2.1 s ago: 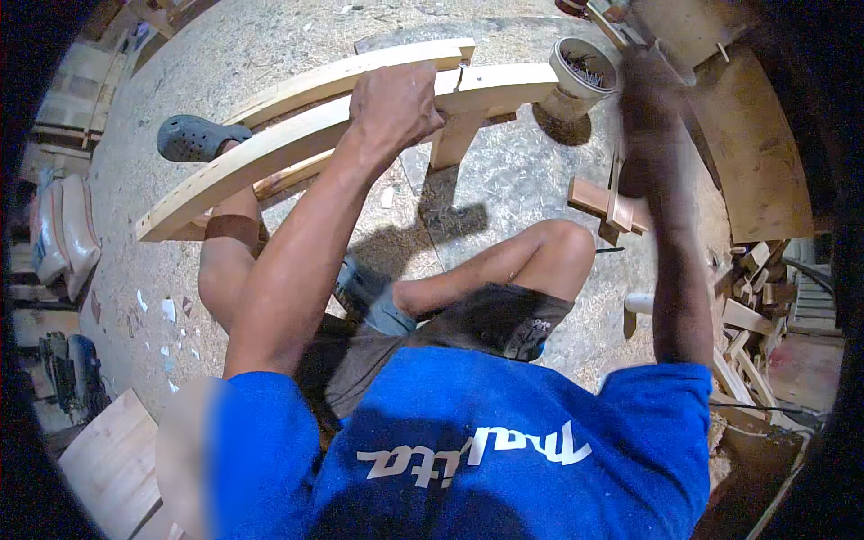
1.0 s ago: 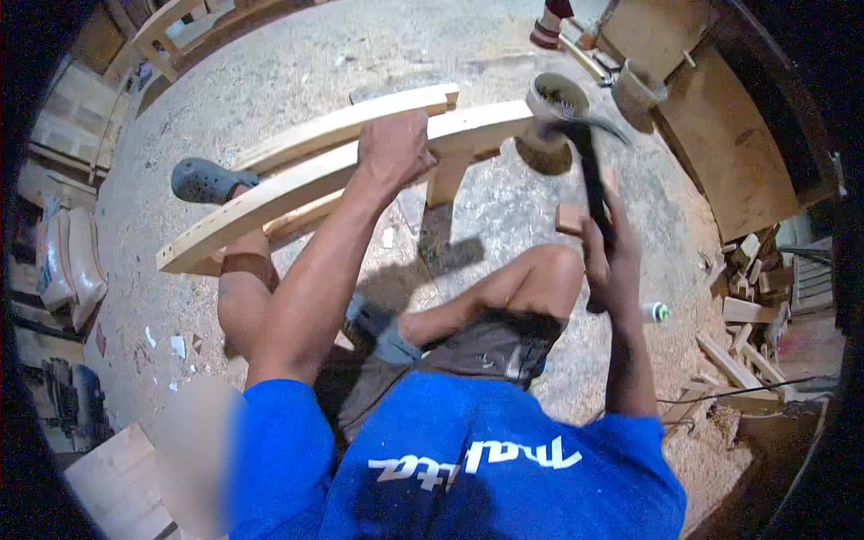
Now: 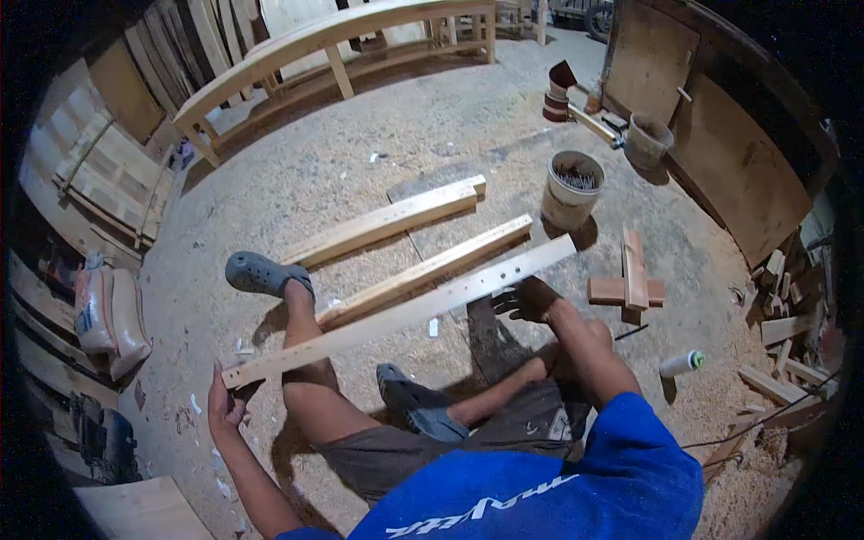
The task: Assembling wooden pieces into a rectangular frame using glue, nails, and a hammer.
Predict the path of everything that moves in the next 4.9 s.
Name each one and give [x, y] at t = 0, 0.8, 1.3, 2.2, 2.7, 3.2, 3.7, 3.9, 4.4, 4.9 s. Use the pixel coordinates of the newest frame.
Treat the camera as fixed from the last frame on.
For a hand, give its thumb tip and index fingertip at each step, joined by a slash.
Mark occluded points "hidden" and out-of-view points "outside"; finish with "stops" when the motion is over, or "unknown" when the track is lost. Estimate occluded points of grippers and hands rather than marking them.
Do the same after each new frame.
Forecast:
white glue bottle: [679, 363] [679, 363] [679, 363] [676, 358] [676, 303] [377, 237] [322, 255] [357, 244] [578, 158] [675, 155]
wooden frame with two crosspieces: [405, 313] [396, 332] [460, 299] [517, 283] [514, 272] [497, 286] [484, 291] [494, 288] [511, 280] [525, 275]
left hand: [210, 359]/[241, 360] [228, 356]/[226, 347] [301, 348]/[274, 329] [344, 309]/[317, 286] [398, 291]/[372, 258] [412, 288]/[395, 264] [412, 284]/[399, 264] [412, 287]/[398, 265] [401, 290]/[389, 271] [387, 295]/[373, 278]
right hand: [512, 281]/[497, 282] [570, 275]/[563, 247] [575, 247]/[575, 229] [662, 331]/[668, 318] [674, 313]/[677, 307] [529, 183]/[461, 166] [468, 209]/[413, 189] [483, 202]/[442, 181] [633, 145]/[595, 132] [693, 149]/[674, 139]

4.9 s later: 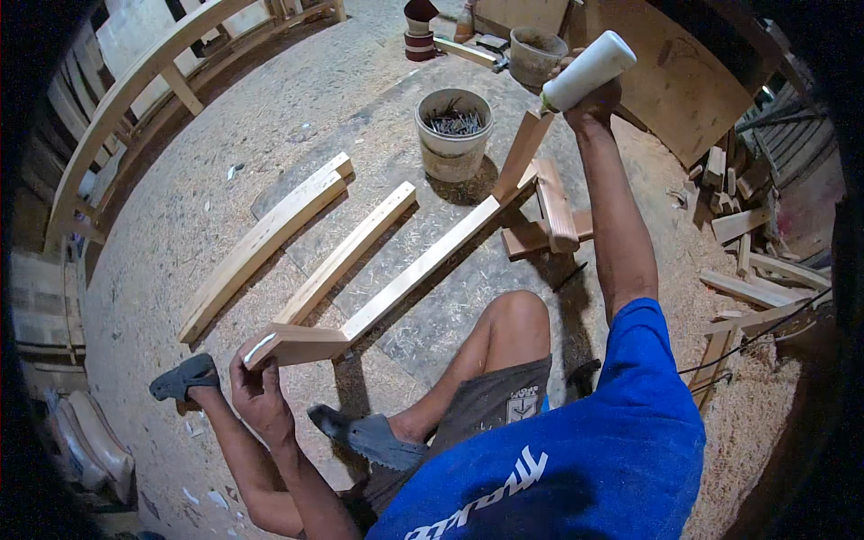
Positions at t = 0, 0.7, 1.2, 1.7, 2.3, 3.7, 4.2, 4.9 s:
white glue bottle: [587, 73] [603, 81] [634, 286] [627, 281] [643, 282] stops
wooden frame with two crosspieces: [421, 267] [422, 266] [418, 268] [418, 268] [418, 268] [407, 243] [402, 252] [401, 248]
long wooden beam: [340, 261] [340, 261] [334, 271] [327, 270] [113, 190] [675, 101] [381, 132] [382, 157]
left hand: [270, 362]/[249, 346] [270, 367]/[249, 349] [283, 359]/[262, 344] [281, 342]/[268, 329] [167, 377]/[158, 375] [235, 270]/[232, 256] [236, 289]/[221, 278] [239, 289]/[223, 279]
right hand: [605, 59]/[576, 51] [643, 86]/[616, 69] [641, 297]/[650, 279] [646, 291]/[650, 274] [522, 239]/[537, 182] [707, 185]/[738, 128] [445, 152]/[375, 103] [424, 166]/[355, 135]

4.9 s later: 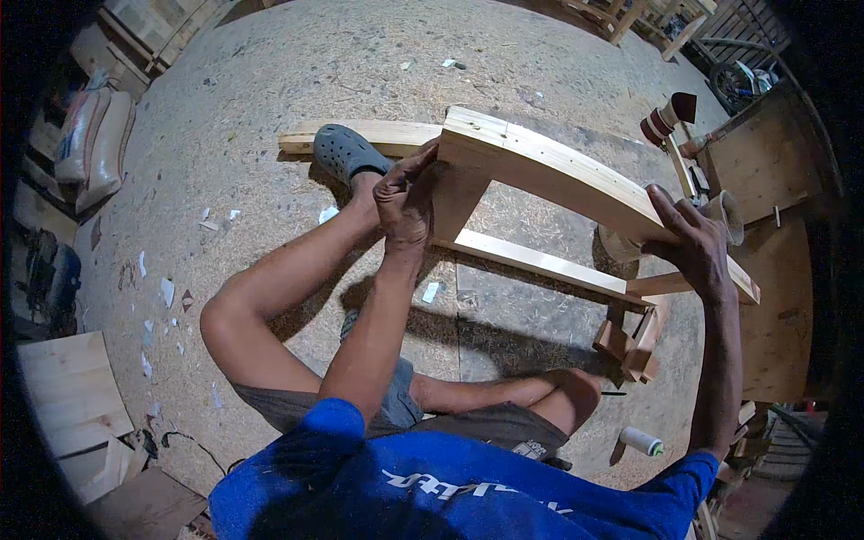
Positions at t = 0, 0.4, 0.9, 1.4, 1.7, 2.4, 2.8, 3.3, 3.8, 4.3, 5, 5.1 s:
white bucket of nails: [618, 244] [618, 244] [618, 244] [618, 244] [656, 210] [591, 249] [636, 391] [622, 488] [615, 467] stops
wooden frame with two crosspieces: [543, 263] [541, 264] [543, 263] [534, 263] [534, 262] [510, 255] [534, 260] [541, 255] [536, 241] [553, 258] stops
long wooden beam: [587, 186] [584, 185] [591, 193] [590, 206] [583, 205] [590, 191] [564, 132] [574, 122] [613, 121] [644, 183] [645, 201] [614, 165]
left hand: [438, 174]/[431, 150] [432, 180]/[431, 155] [403, 178]/[421, 158] [429, 167]/[424, 140] [426, 169]/[418, 144] [390, 146]/[407, 131] [374, 116]/[391, 102] [397, 117]/[405, 103] [415, 136]/[422, 116] [514, 315]/[520, 300] [540, 329]/[546, 314] [472, 226]/[480, 210]
right hand: [651, 251]/[651, 189] [652, 249]/[648, 189] [650, 254]/[647, 193] [600, 277]/[611, 257] [628, 244]/[638, 228] [611, 280]/[612, 264] [628, 445]/[638, 433] [614, 499]/[621, 499] [588, 465]/[597, 465] [619, 473]/[617, 473] [626, 496]/[627, 494] [631, 493]/[635, 488]

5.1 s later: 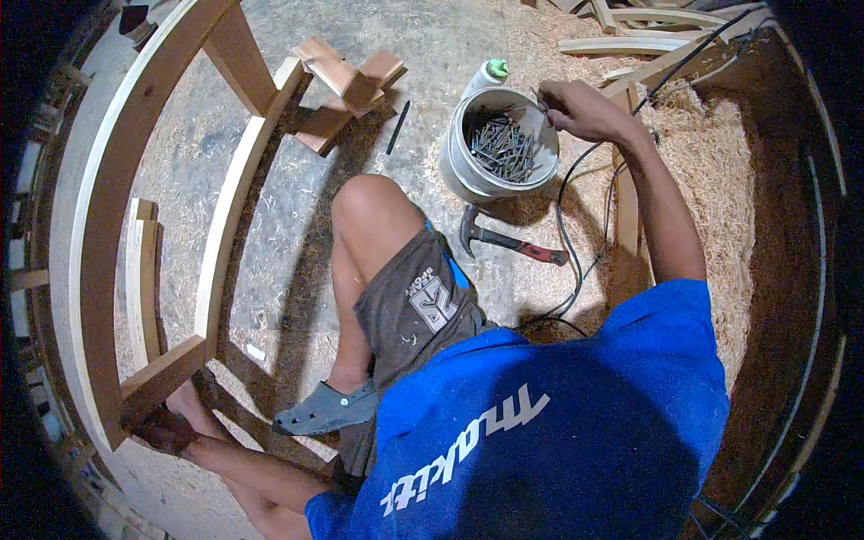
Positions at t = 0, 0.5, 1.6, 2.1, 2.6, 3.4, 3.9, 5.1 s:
claw hammer: [510, 243] [510, 243] hidden hidden hidden hidden hidden [531, 255]
wooden frame with two crosspieces: [229, 209] [217, 219] [157, 365] [157, 365] [159, 370] [159, 355] [165, 354] [173, 367]
long wooden beam: [101, 196] [91, 204] [93, 306] [86, 295] [81, 307] [85, 275] [86, 273] [83, 312]
steel nail: [543, 105] hidden [110, 510] [108, 503] [103, 486] [99, 495] stops
steel nail: hidden hidden hidden [105, 497] hidden hidden [85, 458] [101, 499]
left hand: [170, 361]/[163, 339] [137, 437]/[127, 427] [135, 389]/[121, 382] [131, 387]/[117, 383] [128, 396]/[113, 388] [129, 389]/[115, 380] [130, 393]/[116, 382] [146, 432]/[106, 380]
right hand: [548, 117]/[544, 108] [499, 135]/[496, 132] [86, 428]/[78, 425] [84, 424]/[75, 424] [90, 409]/[76, 409] [75, 410]/[72, 408] [83, 397]/[76, 386] [524, 229]/[525, 212]

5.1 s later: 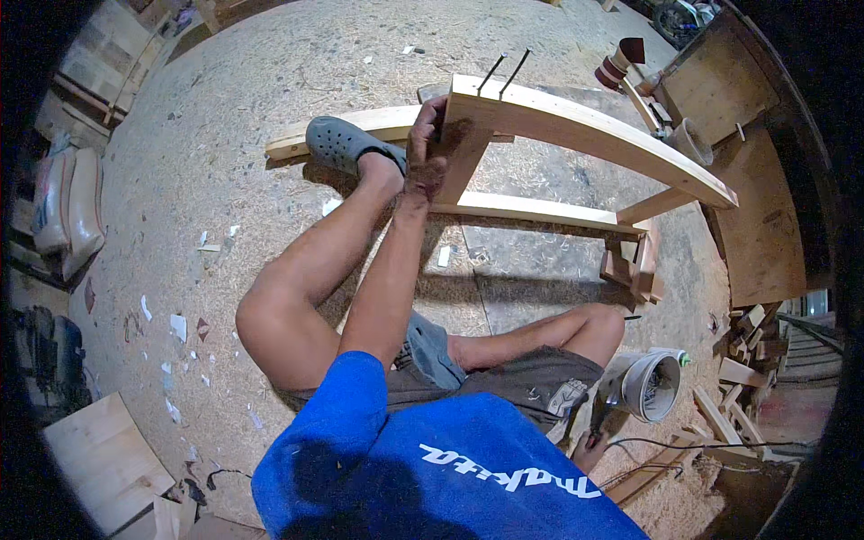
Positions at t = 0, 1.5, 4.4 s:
claw hammer: [589, 445] [547, 98] [565, 116]
left hand: [463, 157]/[458, 97] [463, 135]/[459, 105] [494, 141]/[480, 108]
right hand: [586, 435]/[597, 429] [635, 168]/[633, 116] [611, 172]/[606, 132]

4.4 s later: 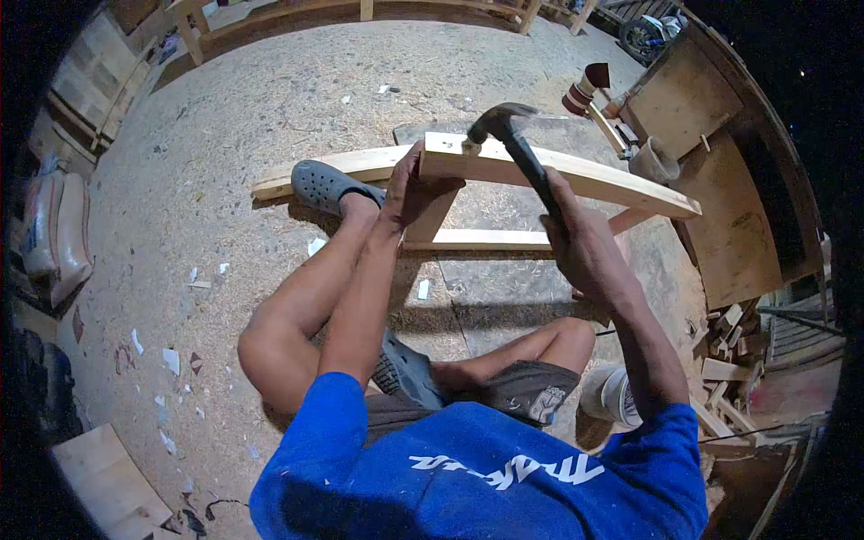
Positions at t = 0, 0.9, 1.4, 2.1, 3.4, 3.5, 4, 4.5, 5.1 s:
claw hammer: [529, 165] [497, 353] stops
wooden frame with two crosspieces: [506, 239] [527, 243] [520, 277] [564, 225] [541, 239] [539, 237] [564, 253] [556, 248] [555, 245]
long wooden beam: [574, 173] [569, 186] [554, 230] [551, 154] [532, 163] [512, 135] [580, 146] [571, 142] [549, 138]
left hand: [468, 185]/[454, 153] [421, 176]/[424, 163] [375, 316]/[383, 287] [399, 186]/[382, 162] [476, 222]/[467, 196] [469, 242]/[469, 215] [464, 326]/[478, 297] [459, 322]/[473, 292] [461, 279]/[469, 249]
right hand: [574, 208]/[569, 172] [534, 287]/[543, 271] [646, 198]/[615, 195] [629, 199]/[620, 156] [636, 229]/[650, 198] [657, 286]/[665, 267] [634, 398]/[637, 391] [629, 395]/[626, 387] [656, 387]/[653, 385]

